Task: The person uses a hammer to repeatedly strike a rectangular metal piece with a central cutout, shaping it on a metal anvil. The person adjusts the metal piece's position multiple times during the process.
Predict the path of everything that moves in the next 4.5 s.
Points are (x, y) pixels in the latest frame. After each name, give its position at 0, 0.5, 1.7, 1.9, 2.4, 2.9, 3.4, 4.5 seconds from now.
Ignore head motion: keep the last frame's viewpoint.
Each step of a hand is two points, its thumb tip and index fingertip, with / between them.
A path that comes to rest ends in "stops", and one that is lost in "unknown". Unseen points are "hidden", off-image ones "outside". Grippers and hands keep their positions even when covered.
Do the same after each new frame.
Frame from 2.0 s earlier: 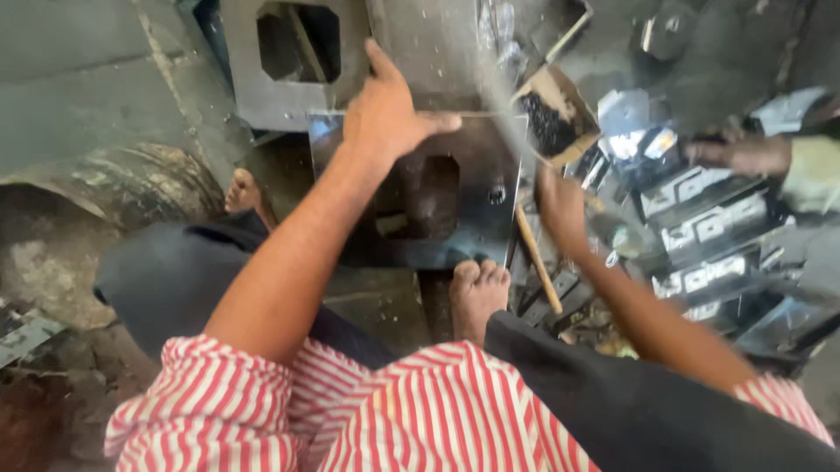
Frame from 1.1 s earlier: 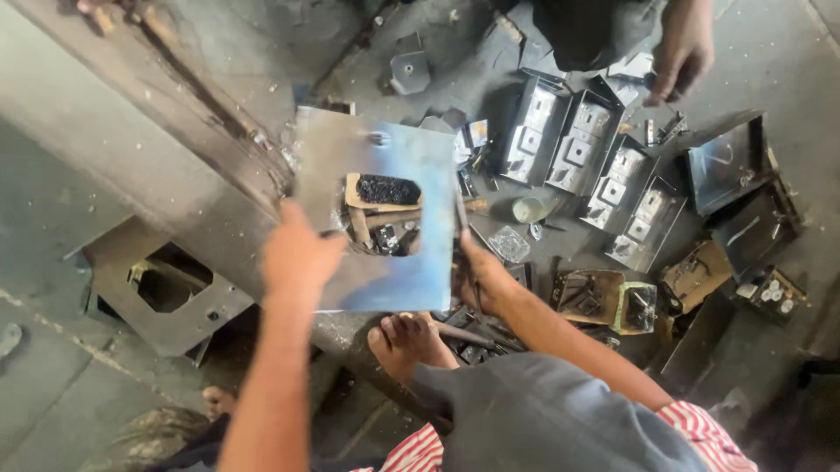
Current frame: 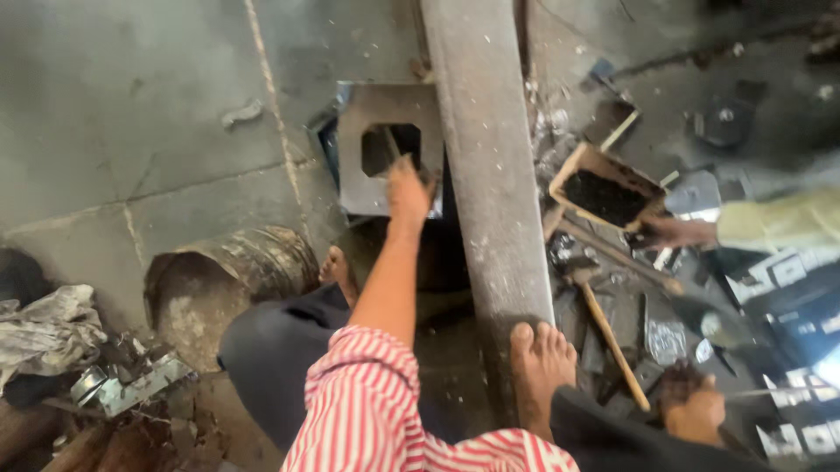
grey metal plate with octagonal cutout: (390, 149) (359, 147) (491, 243) (490, 242) (486, 230) (490, 242) (495, 237) (494, 250)
flat metal file: (761, 392) (676, 328) (588, 227) (596, 258) (589, 241) (574, 186) (624, 149) (574, 160)
left hand: (429, 174)/(404, 158) (424, 159)/(394, 147) (476, 202)/(454, 193) (473, 199)/(445, 194) (474, 199)/(442, 194) (476, 205)/(446, 200) (485, 202)/(455, 196) (479, 199)/(442, 193)
right hand: (742, 368)/(722, 371) (641, 372)/(660, 380) (612, 312)/(626, 285) (608, 293)/(620, 262) (606, 288)/(613, 255) (607, 265)/(614, 236) (652, 203)/(644, 188) (607, 211)/(613, 185)

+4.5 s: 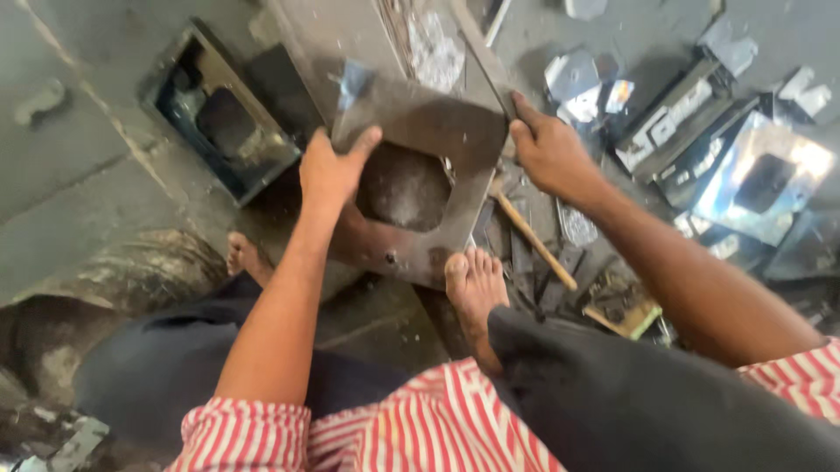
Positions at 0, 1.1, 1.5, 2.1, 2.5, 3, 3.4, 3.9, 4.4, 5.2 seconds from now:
grey metal plate with octagonal cutout: (406, 184) (407, 167) (382, 201) (385, 202) (385, 206) (384, 197) (384, 196) (388, 199) (385, 207) (384, 192)
flat metal file: (486, 55) (605, 18) (497, 117) (415, 68) (417, 83) (399, 53) (441, 37) (493, 85) (433, 93) (472, 142)
left hand: (380, 120)/(334, 117) (380, 147)/(312, 84) (352, 175)/(383, 110) (387, 128)/(343, 135) (383, 123)/(340, 127) (391, 124)/(342, 127) (388, 123)/(333, 116) (394, 120)/(307, 89) (396, 122)/(302, 89) (394, 120)/(301, 87)
right hand: (529, 116)/(532, 83) (588, 77)/(568, 110) (531, 175)/(543, 156) (495, 147)/(486, 114) (494, 155)/(484, 118) (479, 123)/(469, 90) (473, 93)/(470, 55) (543, 83)/(550, 77) (470, 108)/(488, 109) (483, 138)/(469, 132)

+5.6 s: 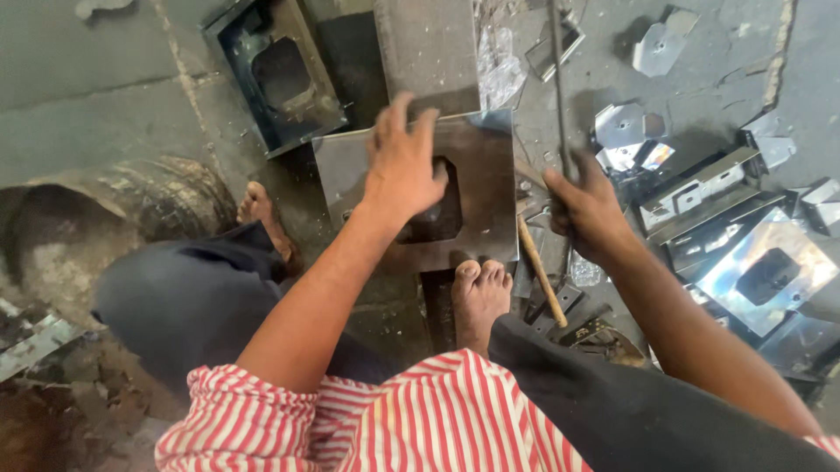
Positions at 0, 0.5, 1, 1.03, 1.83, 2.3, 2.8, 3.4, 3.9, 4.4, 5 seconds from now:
grey metal plate with octagonal cutout: (420, 194) (398, 151) (422, 175) (425, 185) (433, 207) (435, 208) (432, 192) (436, 193) (433, 196) (434, 216) (434, 198)
flat metal file: (560, 85) (564, 157) (532, 149) (533, 154) (538, 160) (537, 134) (536, 89) (594, 171) (553, 152) (525, 132) (556, 136)
left hand: (438, 166)/(422, 109) (457, 204)/(477, 194) (397, 111)/(362, 123) (401, 117)/(366, 126) (431, 96)/(394, 81) (432, 92)/(393, 79) (431, 96)/(387, 80) (430, 86)/(393, 72) (424, 93)/(390, 83) (428, 99)/(384, 81) (421, 92)/(389, 79)
right hand: (558, 184)/(567, 159) (558, 236)/(580, 216) (551, 230)/(562, 210) (552, 231)/(563, 212) (551, 232)/(564, 196) (554, 220)/(566, 186) (555, 186)/(567, 155) (653, 198)/(627, 189) (597, 183)/(594, 174) (558, 201)/(560, 174) (566, 182)/(546, 192)

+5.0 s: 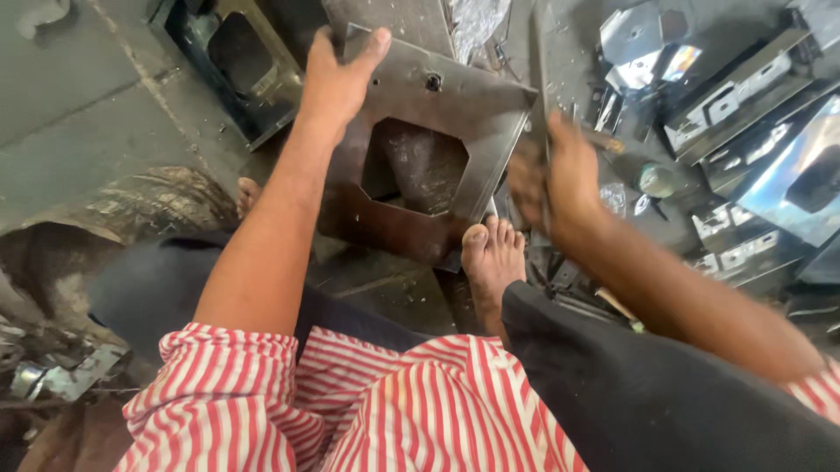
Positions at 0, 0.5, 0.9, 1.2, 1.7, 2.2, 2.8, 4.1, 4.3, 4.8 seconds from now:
grey metal plate with octagonal cutout: (415, 164) (406, 170) (415, 114) (376, 180) (393, 177) (388, 171) (391, 185) (391, 171) stops
flat metal file: (539, 72) (522, 73) outside (510, 88) (520, 129) (521, 132) (471, 75) (563, 72) (494, 61) (467, 69)
left hand: (379, 44)/(345, 34) (378, 43)/(333, 37) (373, 96)/(326, 17) (376, 133)/(408, 69) (405, 97)/(360, 74) (407, 94)/(356, 75) (405, 99)/(355, 78) (414, 92)/(310, 22) (418, 92)/(307, 18) (414, 86)/(306, 10)
right hand: (556, 125)/(535, 139) (535, 144)/(527, 170) (623, 82)/(614, 104) (549, 152)/(554, 153) (570, 201)/(567, 163) (567, 201)/(564, 163) (532, 142)/(527, 105) (631, 69)/(613, 58) (528, 74)/(550, 92) (500, 85)/(501, 62)

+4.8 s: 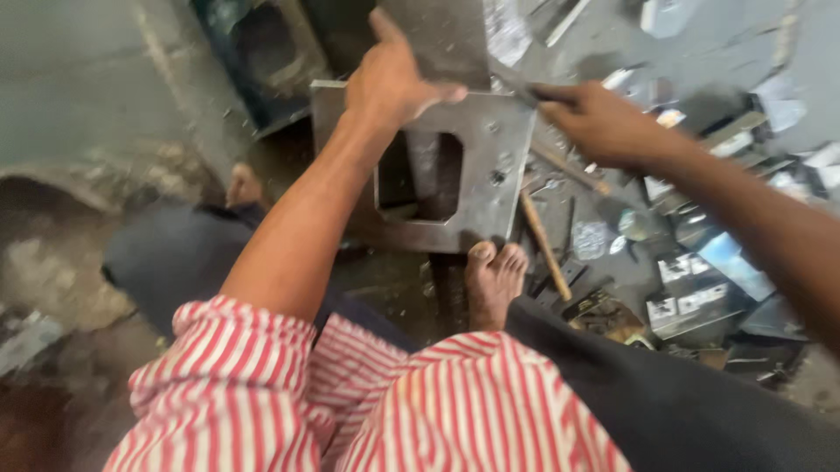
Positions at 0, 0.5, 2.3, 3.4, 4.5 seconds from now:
grey metal plate with octagonal cutout: (419, 173) (415, 175) (416, 154) (488, 76) (463, 22)
flat metal file: (514, 83) (569, 96) (539, 51) hidden hidden
left hand: (455, 93)/(359, 6) (455, 86)/(371, 18) (454, 92)/(362, 14) (413, 153)/(416, 133) outside
right hand: (549, 102)/(546, 81) (605, 124)/(582, 155) (552, 122)/(552, 115) (523, 224)/(512, 208) (596, 32)/(608, 6)

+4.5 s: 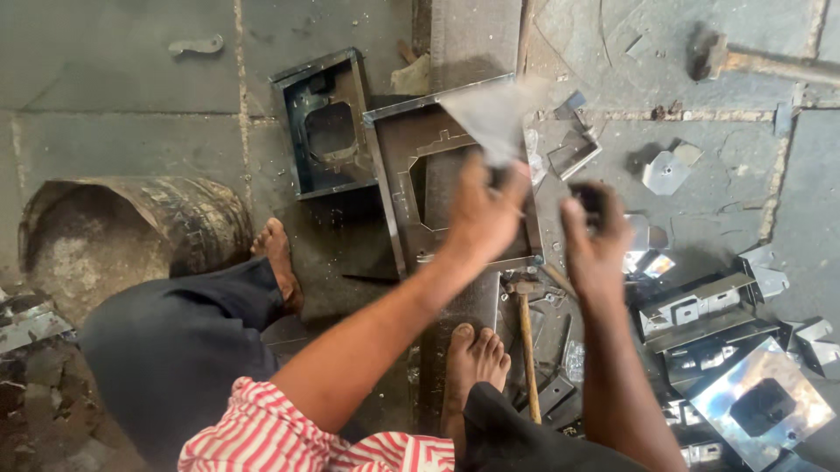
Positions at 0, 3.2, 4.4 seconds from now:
grey metal plate with octagonal cutout: (453, 181) (425, 203) (568, 241)
hammer with light wooden handle: (529, 347) (558, 207) (519, 319)
triangular metal chisel: (496, 121) (418, 156) (346, 164)
left hand: (522, 173)/(510, 156) (438, 159)/(397, 116) (335, 213)/(352, 197)
right hand: (558, 207)/(572, 188) (553, 252)/(576, 217) (621, 330)/(577, 263)

